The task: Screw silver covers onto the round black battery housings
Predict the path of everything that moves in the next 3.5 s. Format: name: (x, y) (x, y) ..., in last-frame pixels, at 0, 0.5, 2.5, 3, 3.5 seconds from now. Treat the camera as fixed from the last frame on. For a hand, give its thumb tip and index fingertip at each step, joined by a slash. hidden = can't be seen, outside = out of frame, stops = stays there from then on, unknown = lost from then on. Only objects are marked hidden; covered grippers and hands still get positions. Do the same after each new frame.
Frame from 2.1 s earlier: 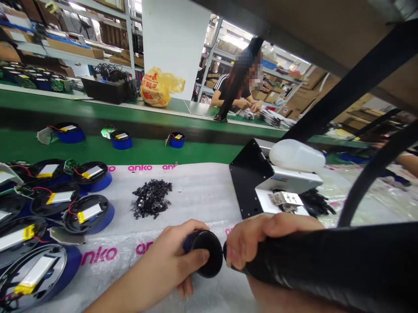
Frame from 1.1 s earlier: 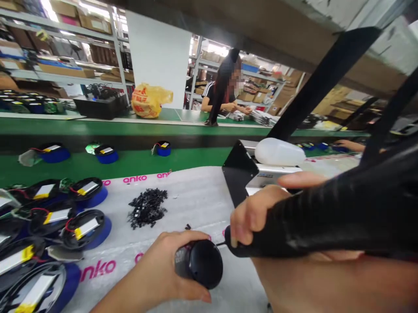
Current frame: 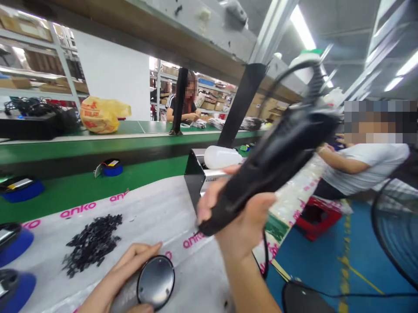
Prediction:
black electric screwdriver: (271, 165) (266, 164) (207, 211) (202, 214) (196, 218)
round black and blue battery housing: (153, 290) (156, 289) (167, 281) stops
right hand: (277, 195)/(225, 174) (283, 174)/(240, 167) (195, 238)/(168, 208) unknown

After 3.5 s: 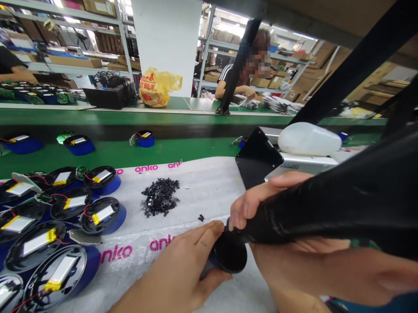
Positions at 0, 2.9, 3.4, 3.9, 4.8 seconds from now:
black electric screwdriver: (333, 204) (226, 205) stops
round black and blue battery housing: hidden (210, 236) (220, 243) (215, 248) (215, 248)
white plastic glue bottle: (308, 139) (308, 139) (315, 179) (325, 237) (334, 204)
left hand: (228, 275)/(232, 229) (205, 242)/(215, 214) (234, 286)/(222, 221) (232, 293)/(218, 233) (214, 287)/(219, 231)

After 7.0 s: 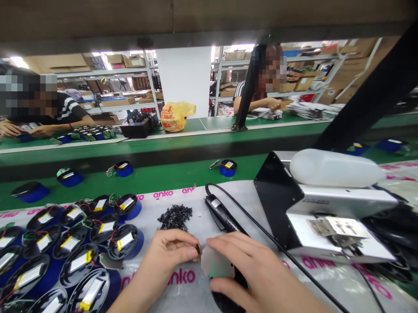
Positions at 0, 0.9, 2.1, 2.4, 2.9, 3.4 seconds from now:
round black and blue battery housing: (227, 294) (220, 286) (224, 279) (225, 281) (223, 280) (218, 278)
round silver disc: (216, 263) (213, 252) (234, 291) (240, 303) (226, 279) (217, 277)
left hand: (201, 250)/(197, 244) (199, 239)/(208, 244) (229, 267)/(226, 254) (227, 265)/(225, 255) (230, 266)/(227, 258) (211, 255)/(226, 251)
right hand: (214, 278)/(202, 248) (215, 260)/(201, 233) unknown

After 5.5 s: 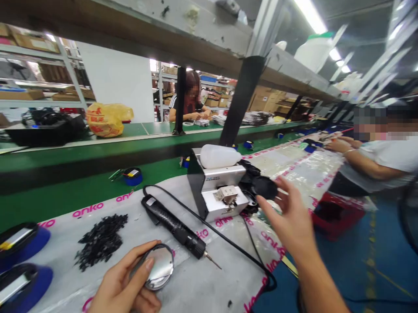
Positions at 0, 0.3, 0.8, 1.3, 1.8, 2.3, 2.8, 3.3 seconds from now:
round black and blue battery housing: hidden (158, 268) (158, 275) (156, 275) (155, 275) (147, 279) (143, 281) (141, 284)
round black cover: (265, 189) (184, 249) (173, 259) (183, 268) (180, 268) (157, 272) (152, 277) (151, 279)
right hand: (256, 196)/(268, 179) (197, 264)/(183, 241) (176, 267)/(166, 248) (187, 285)/(178, 258) (185, 285)/(174, 261) (167, 283)/(148, 254) (164, 291)/(143, 260) (163, 288)/(139, 260)

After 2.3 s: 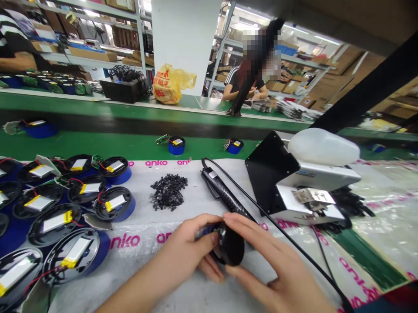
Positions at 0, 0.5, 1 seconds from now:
left hand: (225, 233)/(227, 222) (218, 260)/(236, 230) (226, 268)/(236, 232)
right hand: (235, 257)/(226, 223) (228, 261)/(212, 225) (227, 258)/(212, 225)

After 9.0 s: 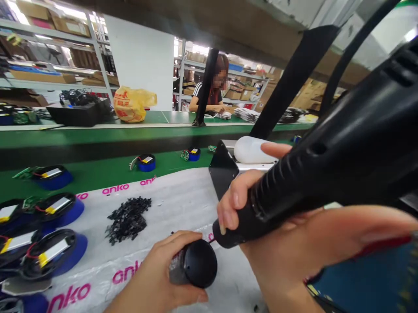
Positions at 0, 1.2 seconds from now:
black electric screwdriver: (320, 161) (282, 168)
left hand: (210, 300)/(207, 239) (206, 298)/(208, 248)

